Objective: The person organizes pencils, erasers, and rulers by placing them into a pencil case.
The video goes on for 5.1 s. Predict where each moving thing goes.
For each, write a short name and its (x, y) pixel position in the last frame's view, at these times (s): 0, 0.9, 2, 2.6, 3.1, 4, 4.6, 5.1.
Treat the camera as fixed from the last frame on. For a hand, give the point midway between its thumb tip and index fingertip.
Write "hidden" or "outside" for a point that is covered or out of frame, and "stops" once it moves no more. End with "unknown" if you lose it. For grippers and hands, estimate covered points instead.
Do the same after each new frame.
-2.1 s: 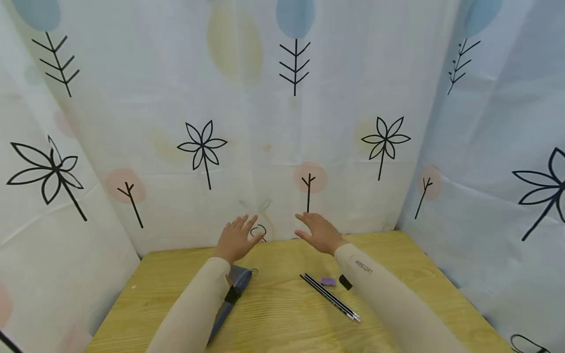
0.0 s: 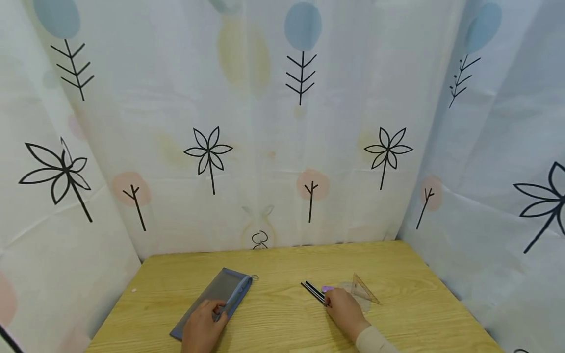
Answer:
blue-gray mesh pencil case: (216, 299) (219, 301) (222, 306) (228, 308) (235, 311) (246, 314) (254, 316) (260, 316)
black pencil: (322, 301) (323, 305) (319, 314) (310, 316) (304, 322) (291, 327) (282, 325) (280, 324)
left hand: (223, 313) (226, 310) (228, 312) (232, 313) (236, 316) (246, 320) (254, 321) (260, 320)
right hand: (326, 310) (327, 311) (316, 310) (307, 317) (301, 323) (288, 328) (280, 326) (276, 319)

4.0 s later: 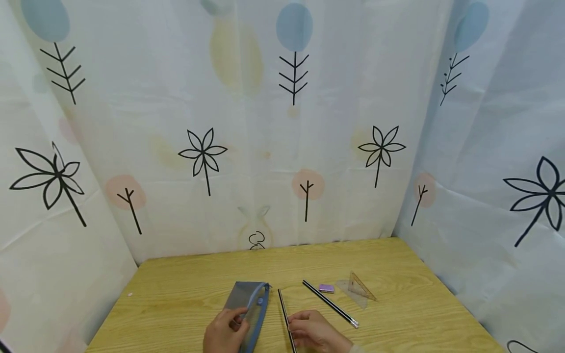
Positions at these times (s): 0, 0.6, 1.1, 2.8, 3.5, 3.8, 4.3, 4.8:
blue-gray mesh pencil case: (243, 314) (251, 315) (257, 316) (264, 315) stops
left hand: (244, 320) (252, 321) (257, 320) (269, 324) (268, 323) (265, 321) stops
right hand: (286, 327) (277, 325) (273, 319) unknown

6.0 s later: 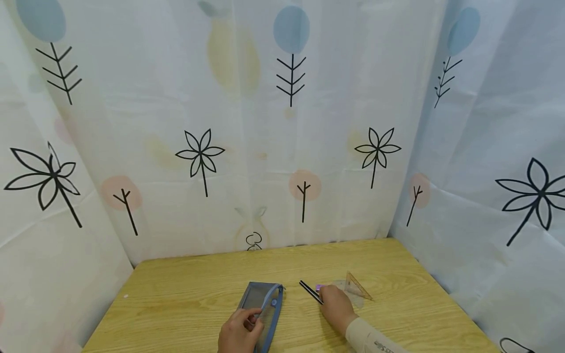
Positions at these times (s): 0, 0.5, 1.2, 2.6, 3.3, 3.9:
black pencil: (320, 302) (320, 302) (319, 313) (292, 329) (282, 323) (276, 322)
right hand: (322, 307) (323, 310) (316, 317) (287, 333) (274, 327) (270, 322)

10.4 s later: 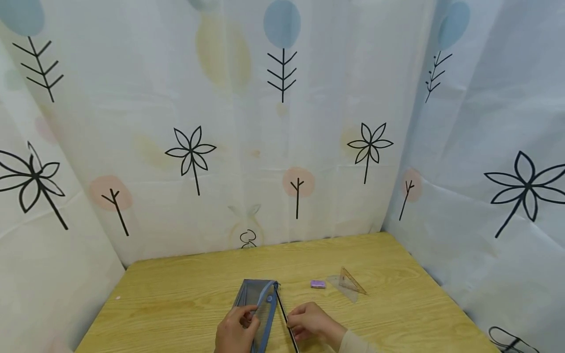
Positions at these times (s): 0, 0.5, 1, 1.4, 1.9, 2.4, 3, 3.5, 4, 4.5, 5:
black pencil: (286, 322) (279, 326) (272, 326) (268, 327) (266, 327) (264, 324) (261, 326) hidden hidden hidden hidden
right hand: (286, 327) (278, 330) (270, 327) (265, 325) (263, 320) (262, 318) (260, 317) (259, 320) (257, 322) (256, 323) (282, 302)

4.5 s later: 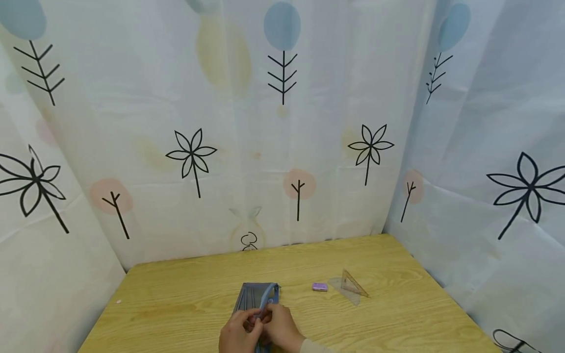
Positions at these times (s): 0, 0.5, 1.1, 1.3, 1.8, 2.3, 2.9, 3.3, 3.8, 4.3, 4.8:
purple eraser: (320, 286) (320, 286) (319, 287) (320, 286) (319, 286) (317, 286) (309, 289) (297, 292) (279, 303) (269, 324) (265, 333)
right hand: (258, 326) (284, 305) (317, 288) (320, 289) (321, 291) (317, 291) (308, 294) (296, 300) (280, 313) (268, 332) (261, 340)

